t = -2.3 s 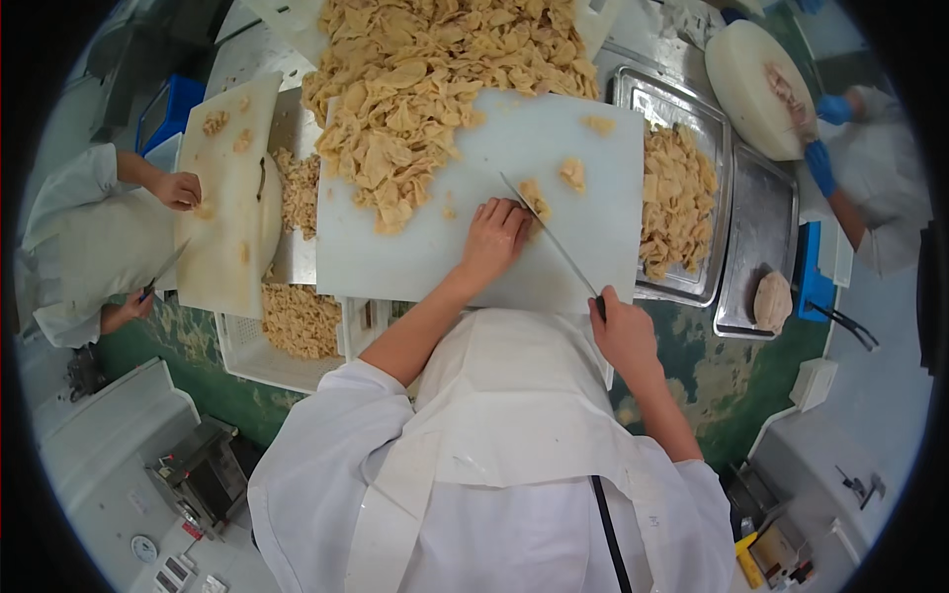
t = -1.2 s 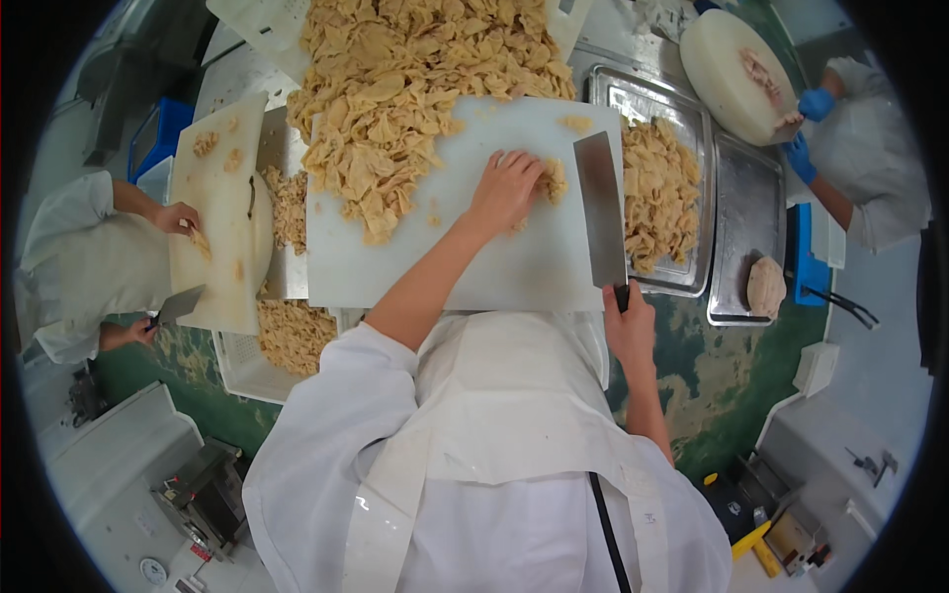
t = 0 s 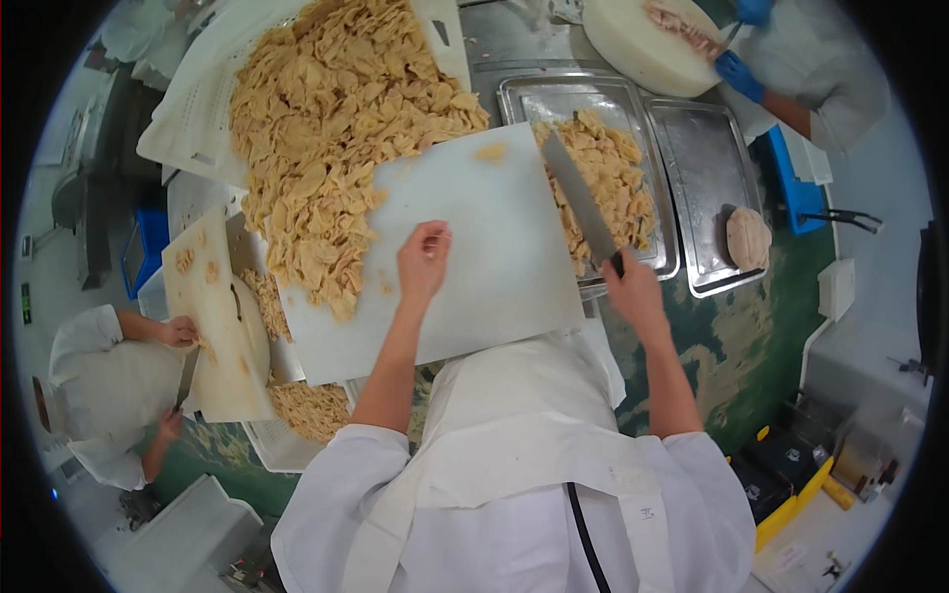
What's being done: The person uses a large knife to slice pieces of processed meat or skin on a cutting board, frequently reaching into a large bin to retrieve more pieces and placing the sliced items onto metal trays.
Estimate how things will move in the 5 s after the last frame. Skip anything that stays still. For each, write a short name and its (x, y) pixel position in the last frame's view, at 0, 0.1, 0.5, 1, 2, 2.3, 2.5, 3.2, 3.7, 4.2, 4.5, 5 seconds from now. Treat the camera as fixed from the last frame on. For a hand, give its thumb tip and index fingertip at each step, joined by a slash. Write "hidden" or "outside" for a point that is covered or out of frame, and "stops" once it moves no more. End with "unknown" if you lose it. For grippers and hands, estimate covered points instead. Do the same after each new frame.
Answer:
large steel cleaver with black handle: (584, 205) (603, 190) (657, 223) (656, 231) (531, 239) (530, 230) (522, 230) stops
heap of yellowish meat pieces: (341, 96) (341, 96) (341, 96) (341, 96) (336, 160) (343, 145) (339, 153) (362, 166) (356, 184) (336, 227) (367, 173) (341, 228)
left hand: (447, 232)/(444, 227) (497, 225)/(494, 219) (560, 193)/(577, 159) (581, 147)/(566, 102) (365, 146)/(327, 123) (381, 140)/(352, 115) (363, 152)/(360, 128) (426, 140)/(408, 103) (386, 144)/(382, 125) (381, 199)/(376, 160) (397, 132)/(383, 99) (346, 175)/(355, 159)
right hand: (605, 261)/(616, 263) (626, 252)/(636, 255) (664, 277)/(668, 287) (667, 286)/(672, 295) (572, 292)/(585, 288) (555, 293)/(570, 288) (547, 291)/(562, 297) (547, 297)/(561, 297) (543, 294)/(556, 297) (542, 293)/(556, 298) (539, 295)/(555, 300) (543, 289)/(558, 292)

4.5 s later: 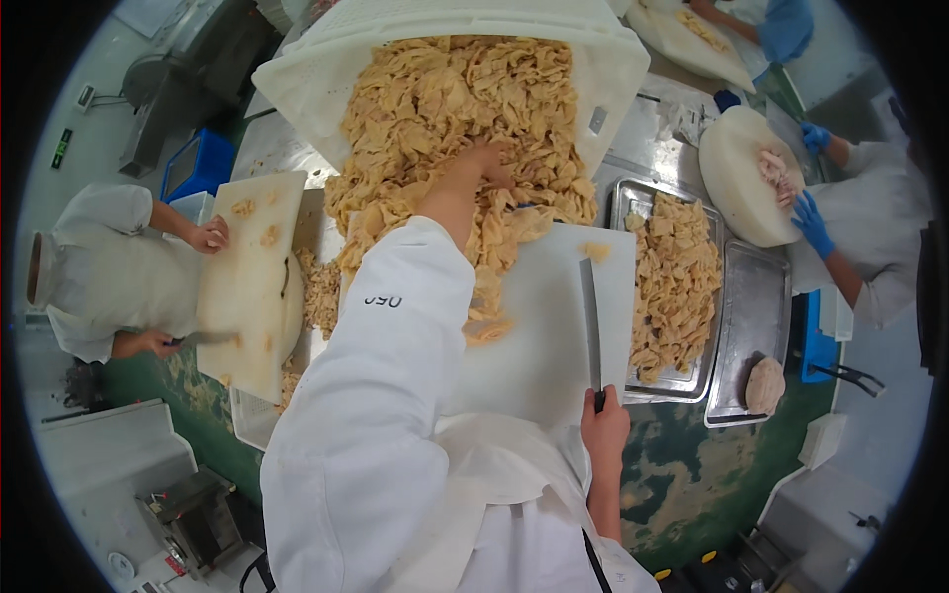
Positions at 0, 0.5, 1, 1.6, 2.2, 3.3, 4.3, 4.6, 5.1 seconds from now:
large steel cleaver with black handle: (592, 329) (596, 328) (590, 326) (584, 332) (632, 350) (570, 358) (610, 352) (619, 351) (594, 347)
heap of yellowish meat pieces: (467, 215) (437, 264) (428, 286) (437, 288) stops
left hand: (509, 187)/(504, 147) (457, 214)/(467, 200) (432, 311)/(435, 293) (449, 259)/(448, 250) (566, 324)/(572, 308) (498, 313)/(495, 309) (571, 312)/(557, 298) (584, 331)/(570, 302) (551, 326)/(549, 313)
right hand: (590, 392)/(599, 400) (596, 388)/(605, 394) (593, 387)/(604, 392) (593, 393)/(604, 397) (629, 409)/(636, 416) (587, 422)/(598, 429) (611, 413)/(618, 417) (612, 411)/(617, 417) (602, 414)/(611, 422)

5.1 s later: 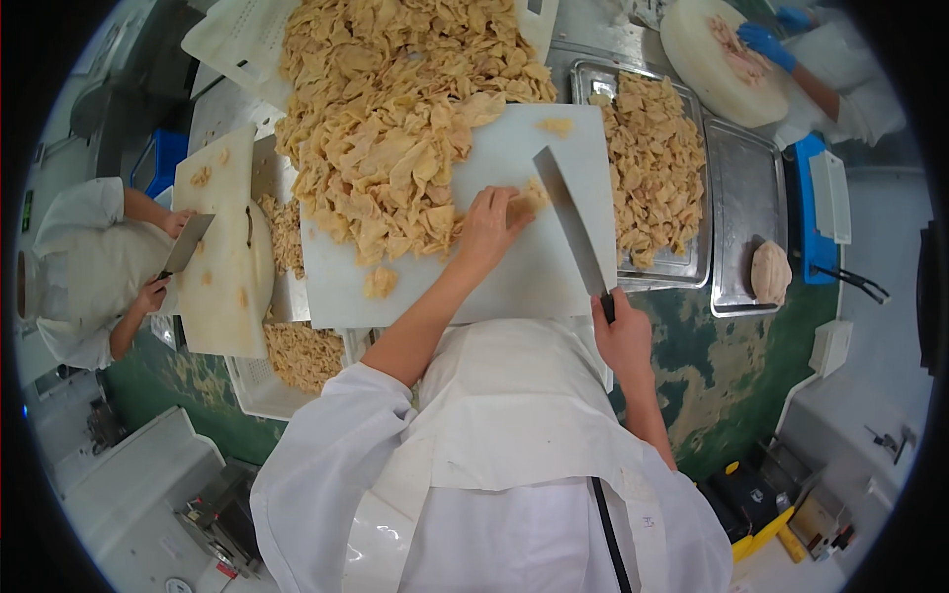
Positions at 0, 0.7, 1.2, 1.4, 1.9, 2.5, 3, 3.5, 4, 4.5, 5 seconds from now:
large steel cleaver with black handle: (574, 227) (569, 230) (559, 233) (561, 231) (555, 243) (514, 183) (596, 233) (532, 250) (518, 192) (606, 228) (598, 232)
yellowish meat slice: (529, 199) (525, 200) (517, 213) (517, 214) (519, 221) (516, 217) (520, 224) (512, 223) hidden hidden hidden
yellowish meat slice: hidden hidden hidden hidden hidden hidden hidden hidden hidden (484, 217) (523, 211)
left hand: (524, 211)/(517, 197) (514, 220)/(502, 217) (518, 205)/(512, 199) (504, 214)/(495, 200) (513, 218)/(510, 211) (510, 208)/(502, 203) (513, 228)/(514, 223) (506, 228)/(507, 225) (503, 234)/(506, 226) (486, 214)/(483, 198) (519, 212)/(507, 203)
right hand: (596, 300)/(607, 308) (593, 302)/(606, 309) (585, 300)/(600, 304) (587, 299)/(600, 306) (591, 306)/(605, 308) (548, 245)/(563, 245) (610, 300)/(620, 303) (555, 321)/(570, 324) (544, 258)/(557, 259) (608, 297)/(620, 299) (610, 302)/(621, 307)

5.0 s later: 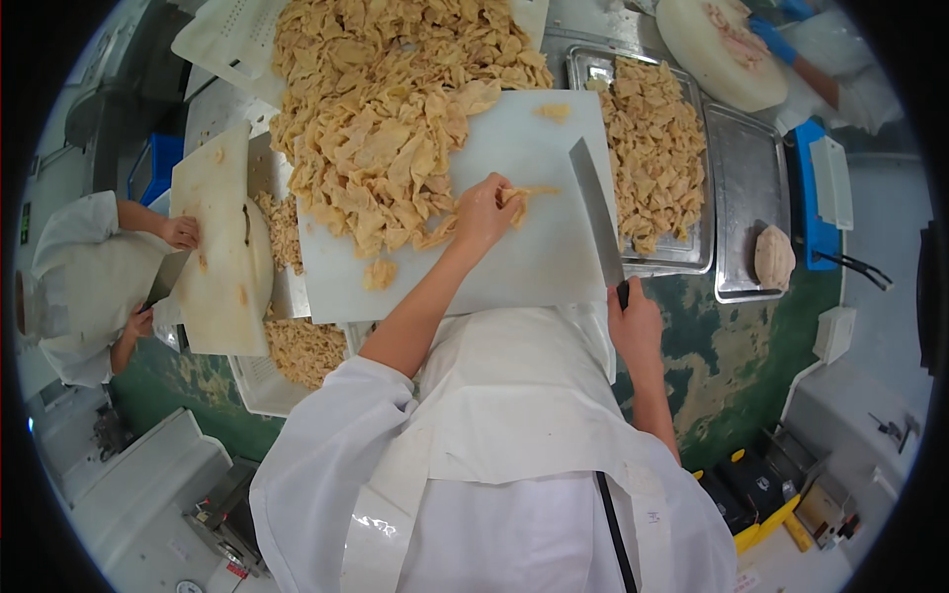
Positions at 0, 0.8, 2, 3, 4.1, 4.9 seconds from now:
large steel cleaver with black handle: (599, 218) (600, 220) (529, 166) (589, 213) (614, 216) (576, 211)
broad yellowish meat slice: (477, 96) (477, 96) (477, 96) (477, 96) (512, 129) (532, 190)
left hand: (519, 200)/(506, 191) (519, 207)/(512, 203) (516, 198)/(514, 191) (528, 187)/(520, 177) (510, 121)/(510, 119) (523, 184)/(521, 172)
right hand: (613, 289)/(624, 294) (611, 291)/(621, 297) (573, 228)/(587, 229) (606, 289)/(617, 295) (627, 286)/(638, 290) (598, 281)/(611, 286)

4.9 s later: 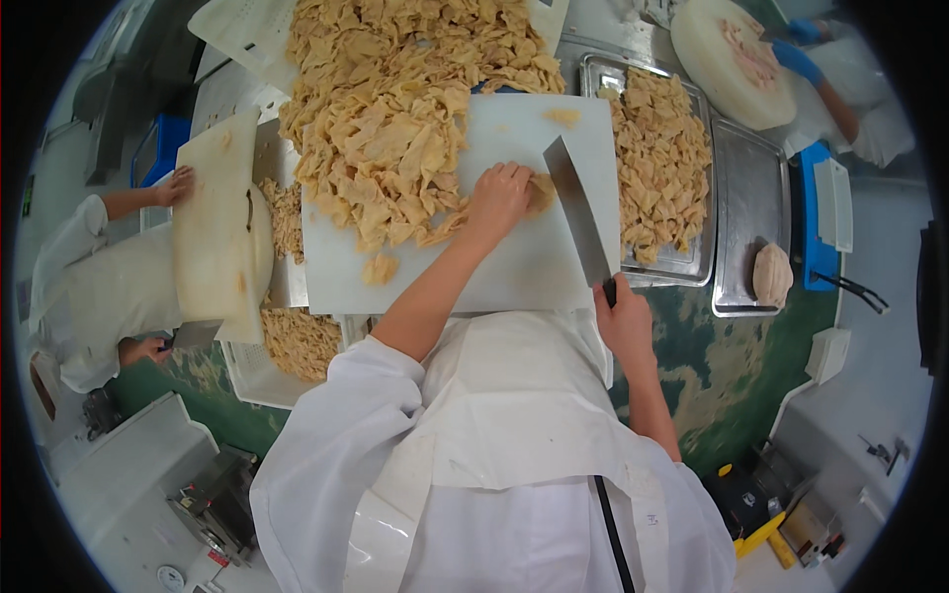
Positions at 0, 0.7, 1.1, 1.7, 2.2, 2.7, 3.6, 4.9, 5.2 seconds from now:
large steel cleaver with black handle: (580, 216) (592, 221) (579, 233) (588, 231) (574, 244) (562, 246) (555, 243) (581, 237) (568, 218)
broad yellowish meat slice: (537, 193) (535, 194) (526, 199) (503, 204) hidden hidden hidden hidden hidden
narrow yellowish meat strip: hidden hidden hidden hidden (445, 229) (448, 226) (454, 222) (540, 205) (540, 203)
left hand: (528, 186)/(528, 174) (498, 180)/(500, 171) (504, 207)/(502, 201) (500, 213)/(498, 208) (465, 145)/(470, 138) (504, 149)/(502, 140) (458, 226)/(455, 213) (513, 217)/(519, 210) (517, 221)/(523, 214)
right hand: (598, 287)/(610, 291) (604, 292)/(616, 299) (597, 301)/(611, 306) (601, 305)/(612, 311) (595, 320)/(605, 323) (584, 311)/(595, 315) (579, 316)/(591, 319) (608, 304)/(621, 309) (595, 280)/(609, 286)

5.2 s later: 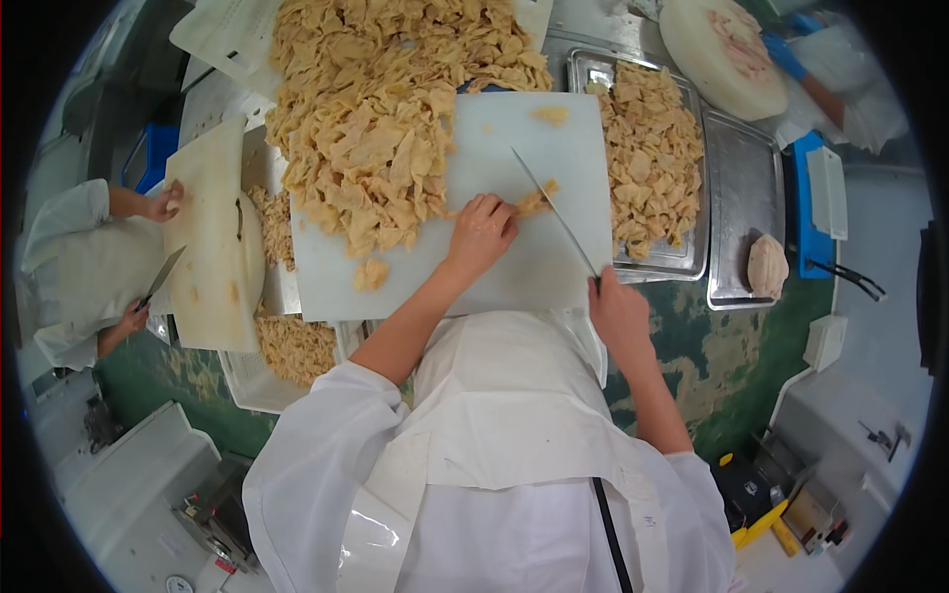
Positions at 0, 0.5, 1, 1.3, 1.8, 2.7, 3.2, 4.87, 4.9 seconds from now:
large steel cleaver with black handle: (559, 216) (544, 230) (555, 193) (529, 237) (592, 220) (595, 235) (618, 220) (598, 224) (612, 219)
narrow yellowish meat strip: (531, 202) (513, 210) hidden hidden hidden hidden hidden hidden hidden
left hand: (507, 221)/(513, 213) (504, 217)/(501, 212) (505, 216)/(503, 209) (444, 138)/(435, 128) (534, 161)/(535, 156) (509, 204)/(510, 199) (529, 183)/(523, 176) (471, 183)/(478, 168) (480, 185)/(489, 170)
right hand: (588, 279)/(602, 284) (576, 300)/(592, 303) (575, 259)/(589, 262) (563, 305)/(577, 304) (603, 288)/(614, 291) (604, 307)/(615, 313) (620, 288)/(630, 290) (603, 294)/(612, 298) (615, 286)/(623, 291)

